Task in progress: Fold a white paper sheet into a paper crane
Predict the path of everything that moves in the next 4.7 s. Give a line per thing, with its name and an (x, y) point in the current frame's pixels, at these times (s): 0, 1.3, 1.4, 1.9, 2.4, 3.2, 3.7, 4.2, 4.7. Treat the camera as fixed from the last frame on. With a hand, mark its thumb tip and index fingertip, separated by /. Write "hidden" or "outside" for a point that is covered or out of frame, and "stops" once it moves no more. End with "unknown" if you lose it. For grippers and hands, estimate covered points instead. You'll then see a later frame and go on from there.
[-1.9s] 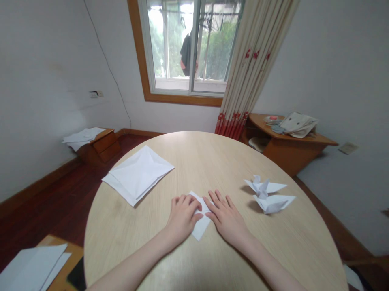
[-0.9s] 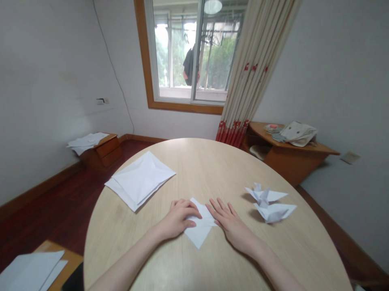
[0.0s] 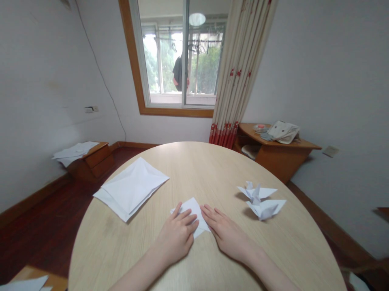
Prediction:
left hand: (193, 232)/(202, 225) (200, 231)/(197, 216) (199, 230)/(196, 215) (199, 233)/(194, 212) (186, 221)/(191, 212) (185, 221)/(193, 222) (186, 227)/(194, 225) (194, 228)/(194, 225) (195, 224)/(196, 227)
right hand: (215, 228)/(197, 212) (206, 231)/(198, 221) (205, 231)/(198, 222) (207, 231)/(198, 231) (213, 236)/(199, 240) (206, 233)/(194, 222) (205, 230)/(194, 226) (204, 226)/(199, 227) (202, 222)/(200, 228)

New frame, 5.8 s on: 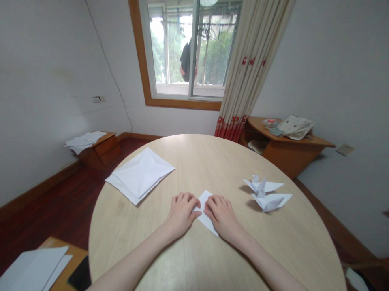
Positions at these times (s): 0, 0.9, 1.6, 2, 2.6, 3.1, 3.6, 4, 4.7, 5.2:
white folded paper sheet: (204, 210) (207, 211) (205, 209) (204, 208) (205, 206) (207, 201) (204, 195) (207, 200) (203, 217) (202, 219)
left hand: (199, 211)/(200, 208) (192, 216)/(199, 209) (192, 218)/(194, 213) (184, 213)/(193, 211) (190, 208)/(193, 210) (192, 204)/(201, 198) (189, 196)/(190, 186) (196, 202)/(200, 202) (193, 200)/(195, 205) (192, 204)/(192, 205)
right hand: (206, 209)/(206, 210) (216, 212)/(217, 209) (213, 217)/(197, 211) (205, 220)/(197, 211) (201, 230)/(197, 212) (210, 212)/(200, 211) (216, 203)/(207, 201) (221, 205)/(213, 204) (212, 204)/(210, 208) (210, 209)/(208, 207)

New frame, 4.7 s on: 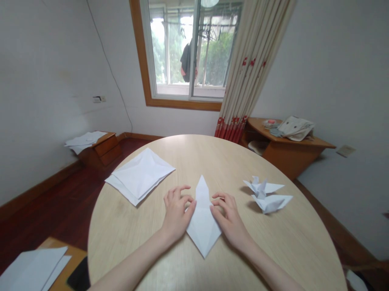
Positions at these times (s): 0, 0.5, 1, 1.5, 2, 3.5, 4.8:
left hand: (193, 201)/(195, 206) (192, 205)/(192, 206) (190, 206)/(194, 205) (191, 209)/(196, 208) (190, 211)/(200, 213) (204, 240)/(200, 209) (192, 207)/(201, 200)
right hand: (212, 206)/(210, 210) (210, 210)/(208, 208) (210, 212)/(201, 209) (207, 215)/(196, 212) (204, 237)/(196, 212) (207, 235)/(199, 213) (215, 207)/(205, 196)

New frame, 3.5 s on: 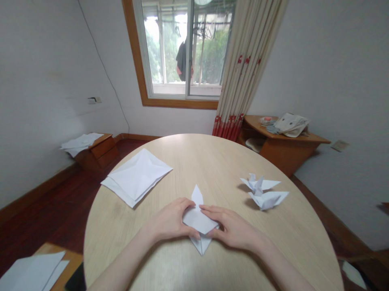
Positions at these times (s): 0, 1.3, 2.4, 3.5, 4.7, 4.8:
white folded paper sheet: (199, 220) (203, 218) (202, 213) (202, 212) (199, 205) (200, 205)
left hand: (201, 239)/(197, 208) (189, 207)/(198, 199) (189, 211)/(199, 213) (195, 212)/(194, 215) (190, 211)/(196, 209) (190, 212)/(197, 209)
right hand: (204, 234)/(197, 213) (212, 206)/(202, 195) (208, 211)/(198, 208) (209, 210)/(202, 211) (216, 221)/(203, 222) (216, 222)/(204, 224)

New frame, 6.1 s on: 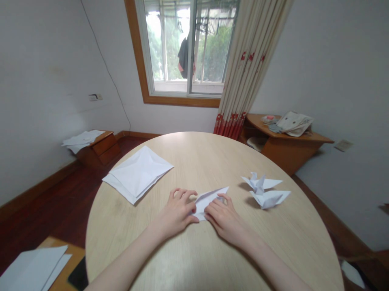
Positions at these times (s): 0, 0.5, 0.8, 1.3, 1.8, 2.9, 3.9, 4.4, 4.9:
white folded paper sheet: (204, 204) (203, 203) (204, 203) (202, 202) (201, 202) (202, 198) (198, 197) (198, 198) (199, 201)
left hand: (200, 220)/(195, 213) (198, 215)/(195, 211) (196, 212)/(195, 209) (192, 208)/(192, 207) (192, 209)/(194, 206) (193, 207)/(199, 209) (190, 216)/(199, 210) (191, 214)/(194, 216) (192, 211)/(193, 216)
right hand: (207, 213)/(207, 219) (207, 212)/(205, 218) (205, 212)/(204, 217) (202, 211)/(202, 212) (212, 211)/(203, 208) (210, 213)/(200, 210) (216, 211)/(203, 203) (214, 212)/(204, 205) (213, 216)/(202, 212)

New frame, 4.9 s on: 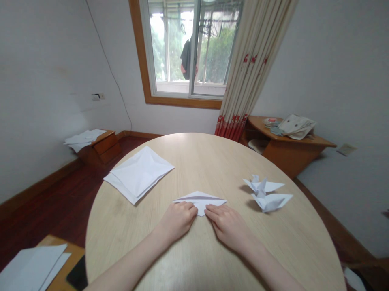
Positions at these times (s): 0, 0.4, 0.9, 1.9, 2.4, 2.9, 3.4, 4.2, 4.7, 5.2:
left hand: (193, 212)/(193, 217) (193, 209)/(195, 215) (191, 209)/(200, 197) (197, 215)/(199, 200) (196, 217)/(199, 200) (198, 218)/(200, 203) (200, 211)/(202, 211) (197, 208)/(198, 208) (195, 208)/(198, 207) (192, 209)/(198, 207)
right hand: (214, 218)/(203, 214) (212, 212)/(207, 216) (215, 213)/(202, 199) (217, 219)/(198, 198) (218, 220)/(199, 199) (218, 219)/(199, 203) (208, 213)/(201, 210) (206, 208)/(205, 210) (210, 207)/(204, 209) (214, 208)/(205, 208)

